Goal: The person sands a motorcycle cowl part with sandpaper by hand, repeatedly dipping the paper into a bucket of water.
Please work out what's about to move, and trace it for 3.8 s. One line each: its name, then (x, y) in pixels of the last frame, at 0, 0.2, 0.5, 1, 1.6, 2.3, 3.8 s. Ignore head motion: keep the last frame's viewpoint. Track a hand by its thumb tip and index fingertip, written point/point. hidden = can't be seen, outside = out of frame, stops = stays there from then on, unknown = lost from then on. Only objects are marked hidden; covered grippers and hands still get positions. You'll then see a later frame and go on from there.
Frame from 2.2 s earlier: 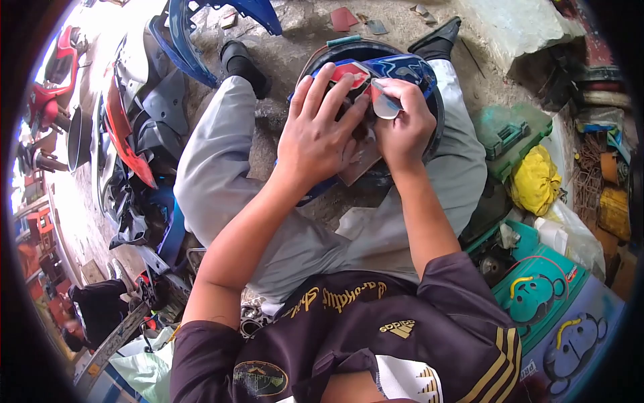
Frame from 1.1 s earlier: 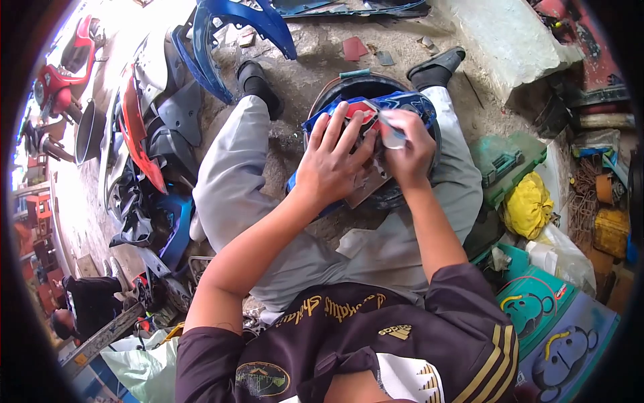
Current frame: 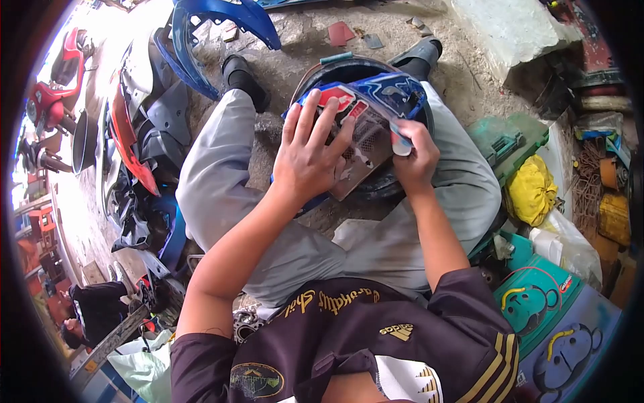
blue motorcycle cowl with red sticker: (357, 126) (353, 132) (361, 132) (360, 134) (356, 138) (368, 138) (365, 128)
folded sandpaper with white printed back: (401, 140) (367, 121) (384, 126) (376, 119) (372, 115) (416, 148) (387, 157)
right hand: (385, 128)/(394, 123) (369, 115)/(374, 107) (380, 118)/(385, 113) (380, 118)/(380, 111) (380, 114)/(379, 109) (406, 146)/(414, 150) (389, 146)/(398, 141)

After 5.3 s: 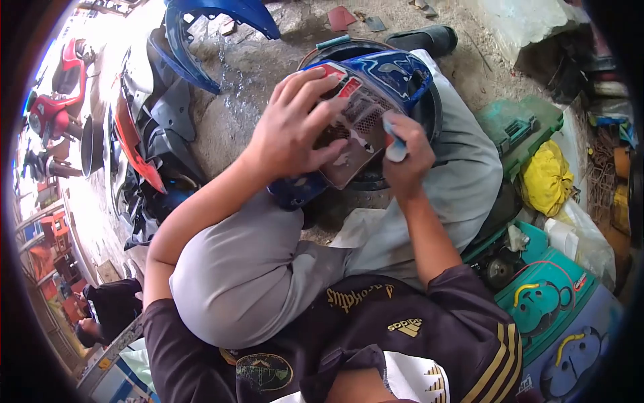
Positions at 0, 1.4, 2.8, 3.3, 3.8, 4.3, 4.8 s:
blue motorcycle cowl with red sticker: (352, 119) (329, 110) (325, 150) (334, 118) (343, 106) (327, 108) (285, 92)
folded sandpaper with white printed back: (394, 142) (341, 147) (439, 123) (387, 82) (410, 106) (395, 101) (312, 104)
left hand: (337, 138)/(340, 104) (330, 135)/(322, 92) (290, 134)/(312, 57) (309, 136)/(328, 63) (314, 151)/(345, 81) (304, 141)/(326, 69) (289, 110)/(294, 43)
right hand: (386, 127)/(395, 124) (341, 134)/(345, 123) (466, 106)/(403, 63) (378, 79)/(367, 58) (399, 97)/(391, 81) (387, 98)/(374, 77) (326, 88)/(311, 69)

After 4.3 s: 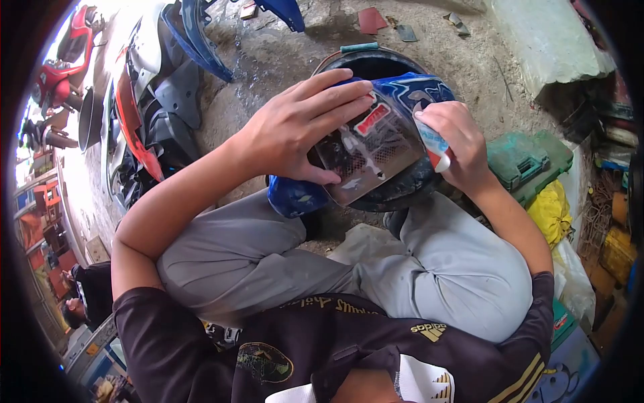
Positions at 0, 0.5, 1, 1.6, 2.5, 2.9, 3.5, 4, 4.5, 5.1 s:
blue motorcycle cowl with red sticker: (364, 141) (318, 112) (326, 119) (341, 109) (371, 90) (382, 93) (370, 90) (369, 92) (369, 91) (373, 88)
folded sandpaper with white printed back: (434, 145) (347, 132) (360, 139) (449, 118) (446, 26) (465, 77) (403, 108) (400, 115) (402, 111) (405, 88)
black bucket with teal handle grip: (379, 131) (379, 131) (379, 131) (357, 118) (375, 96) (369, 86) stops
left hand: (331, 170)/(372, 99) (317, 131)/(337, 58) (317, 151)/(324, 77) (319, 143)/(324, 74) (350, 129)/(361, 56) (366, 128)/(370, 87) (357, 122)/(364, 94) stops
right hand: (425, 138)/(419, 116) (365, 116)/(352, 93) (367, 121)/(354, 103) (433, 125)/(429, 122) (432, 31)/(427, 28) (429, 55)/(430, 45) (400, 91)/(391, 74) stops

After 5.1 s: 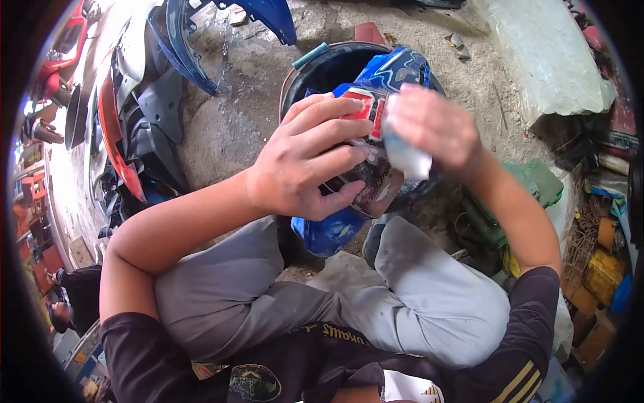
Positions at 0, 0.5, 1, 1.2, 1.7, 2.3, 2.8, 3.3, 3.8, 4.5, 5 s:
folded sandpaper with white printed back: (406, 151) (404, 147) (403, 169) (411, 135) (404, 148) (398, 186) (387, 200) (391, 188) (383, 193) stops
left hand: (346, 183)/(360, 157) (343, 181)/(357, 156) (344, 183)/(361, 157) (344, 184)/(361, 157) (346, 183)/(359, 156) (343, 185)/(357, 160) (343, 185)/(356, 159) (343, 185)/(354, 160) (346, 181)/(339, 157) stops
right hand: (397, 153)/(393, 139) (394, 146)/(387, 128) (392, 160)/(390, 150) (395, 148)/(394, 133) (389, 156)/(392, 135) (388, 169)/(387, 147) (386, 175)/(377, 163) (387, 169)/(390, 149) (388, 169)/(389, 157) (385, 174)/(385, 160) (388, 173)/(392, 164)

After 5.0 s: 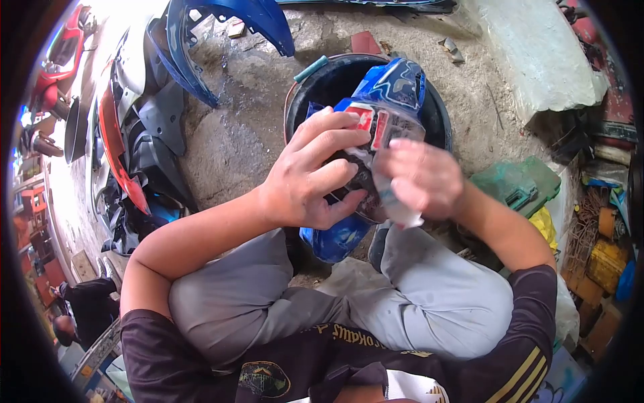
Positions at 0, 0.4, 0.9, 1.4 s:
folded sandpaper with white printed back: (394, 199) (405, 188) (408, 168) (403, 180)
right hand: (394, 179)/(398, 170) (393, 170)/(395, 162) (399, 154)/(391, 144) (389, 167)/(383, 146)

